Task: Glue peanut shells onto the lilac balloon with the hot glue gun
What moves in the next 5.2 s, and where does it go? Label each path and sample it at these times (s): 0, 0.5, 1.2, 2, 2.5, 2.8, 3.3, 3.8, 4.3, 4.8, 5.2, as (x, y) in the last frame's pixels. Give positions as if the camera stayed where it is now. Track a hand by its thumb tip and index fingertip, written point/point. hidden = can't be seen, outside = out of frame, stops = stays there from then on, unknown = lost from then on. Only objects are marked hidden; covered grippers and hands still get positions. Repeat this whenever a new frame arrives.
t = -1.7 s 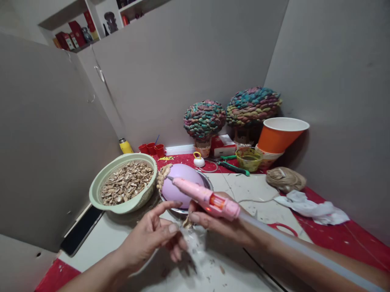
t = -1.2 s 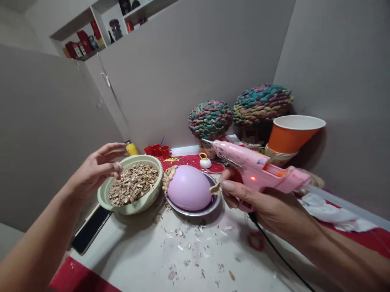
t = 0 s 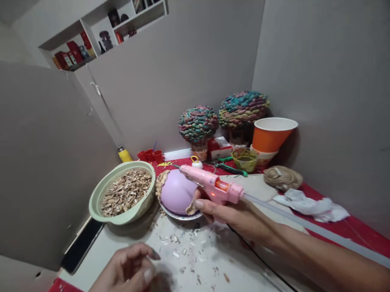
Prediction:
pink hot glue gun: (211, 184) (202, 186) (207, 180) (208, 187) (209, 192) (210, 196) (205, 208) stops
peanut shell: (191, 208) (191, 212) (187, 206) (169, 196) (141, 182) (159, 191) (164, 193) stops
right hand: (193, 201)/(196, 209) (194, 205)/(194, 207) (191, 192)/(197, 197) unknown

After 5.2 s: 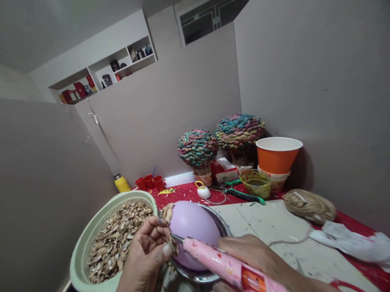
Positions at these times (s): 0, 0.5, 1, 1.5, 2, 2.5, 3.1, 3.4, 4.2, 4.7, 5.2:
pink hot glue gun: (229, 266) (231, 268) (233, 272) (230, 273) (229, 274) (228, 276) (226, 279) (227, 279) (230, 273) (231, 275) (229, 278)
peanut shell: (173, 245) (174, 243) (171, 241) (169, 241) (167, 238) (166, 236) (167, 235) (168, 235) (172, 241) (172, 239) (169, 235)
left hand: (172, 243)/(166, 225) (172, 242)/(165, 223) (168, 239)/(162, 220) (167, 239)/(160, 219) (165, 236)/(157, 216) (163, 234)/(155, 214) (164, 232)/(156, 215) (167, 234)/(157, 215) (176, 242)/(166, 222) (175, 238)/(164, 220) (168, 233)/(158, 215)
right hand: (214, 276)/(233, 280) (208, 275)/(235, 283) (211, 283)/(234, 288) (213, 287)/(226, 281) (211, 285)/(231, 282) (210, 280)/(234, 287) (205, 287)/(228, 287) (205, 291)/(231, 291) (208, 277)/(237, 284) (211, 276)/(235, 285) (208, 283)/(232, 287)

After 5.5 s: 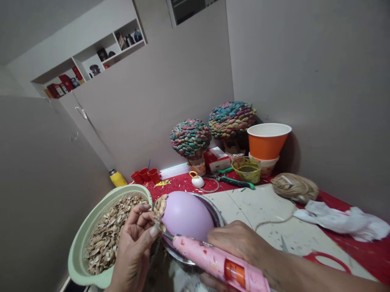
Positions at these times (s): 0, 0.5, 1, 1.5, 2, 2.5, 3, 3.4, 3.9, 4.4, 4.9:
pink hot glue gun: (216, 261) (216, 262) (216, 258) (215, 260) (228, 193) (249, 213) (246, 210) stops
peanut shell: (160, 225) (159, 225) (156, 225) (158, 225) (131, 223) (111, 225) (114, 219) (117, 217) (129, 222) (162, 226) hidden
lilac balloon: (186, 221) (186, 221) (186, 221) (186, 221) (186, 221) (186, 221) (188, 227) (193, 225) (193, 220) (192, 223) (189, 223)
left hand: (158, 224)/(149, 208) (155, 222)/(146, 206) (150, 221)/(144, 203) (153, 222)/(146, 205) (125, 223)/(119, 200) (102, 225)/(101, 200) (105, 222)/(107, 200) (111, 220)/(107, 202) (124, 220)/(118, 203) (161, 231)/(163, 225) (172, 225)/(178, 219)
right hand: (199, 267)/(222, 268) (201, 275)/(224, 271) (202, 263)/(221, 262) (201, 264)/(220, 267) (210, 196)/(224, 202) (259, 217)/(258, 211) (181, 238)/(163, 187) (187, 240)/(168, 189) (189, 225)/(181, 175) (191, 240)/(179, 181) (190, 242)/(177, 183)

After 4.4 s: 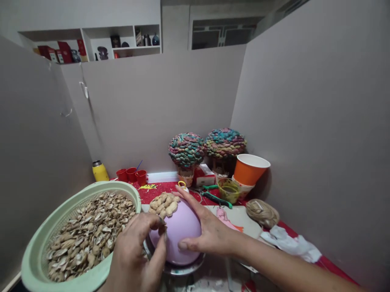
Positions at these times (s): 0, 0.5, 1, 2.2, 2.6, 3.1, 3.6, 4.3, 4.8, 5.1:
peanut shell: (162, 230) hidden hidden (174, 217) (175, 221) (175, 221) (173, 225) (176, 223) stops
lilac balloon: (177, 230) (175, 230) (175, 230) (177, 229) (178, 229) (181, 232) (181, 234) stops
left hand: (158, 234)/(164, 228) (168, 230)/(178, 224) (167, 233)/(175, 223) (166, 247)/(173, 224) (154, 217)/(153, 196) (162, 214)/(162, 200) (163, 218)/(166, 202) (166, 223)/(165, 203) (172, 230)/(165, 203) (173, 230)/(166, 203)
right hand: (180, 248)/(176, 186) (179, 249)/(175, 188) (181, 252)/(175, 188) (183, 246)/(181, 187) (185, 249)/(181, 188) (195, 217)/(189, 201) (179, 226)/(174, 229) (183, 227)/(176, 228) (195, 230)/(185, 230) (198, 229)/(185, 226)

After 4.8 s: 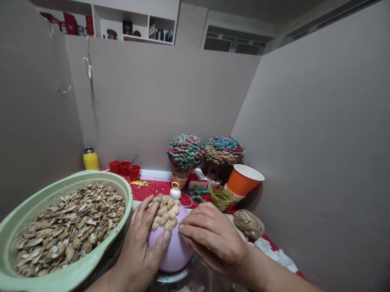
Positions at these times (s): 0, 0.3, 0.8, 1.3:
right hand: (189, 234)/(179, 233) (192, 233)/(179, 228) (189, 232)/(176, 230) (197, 220)/(190, 210)

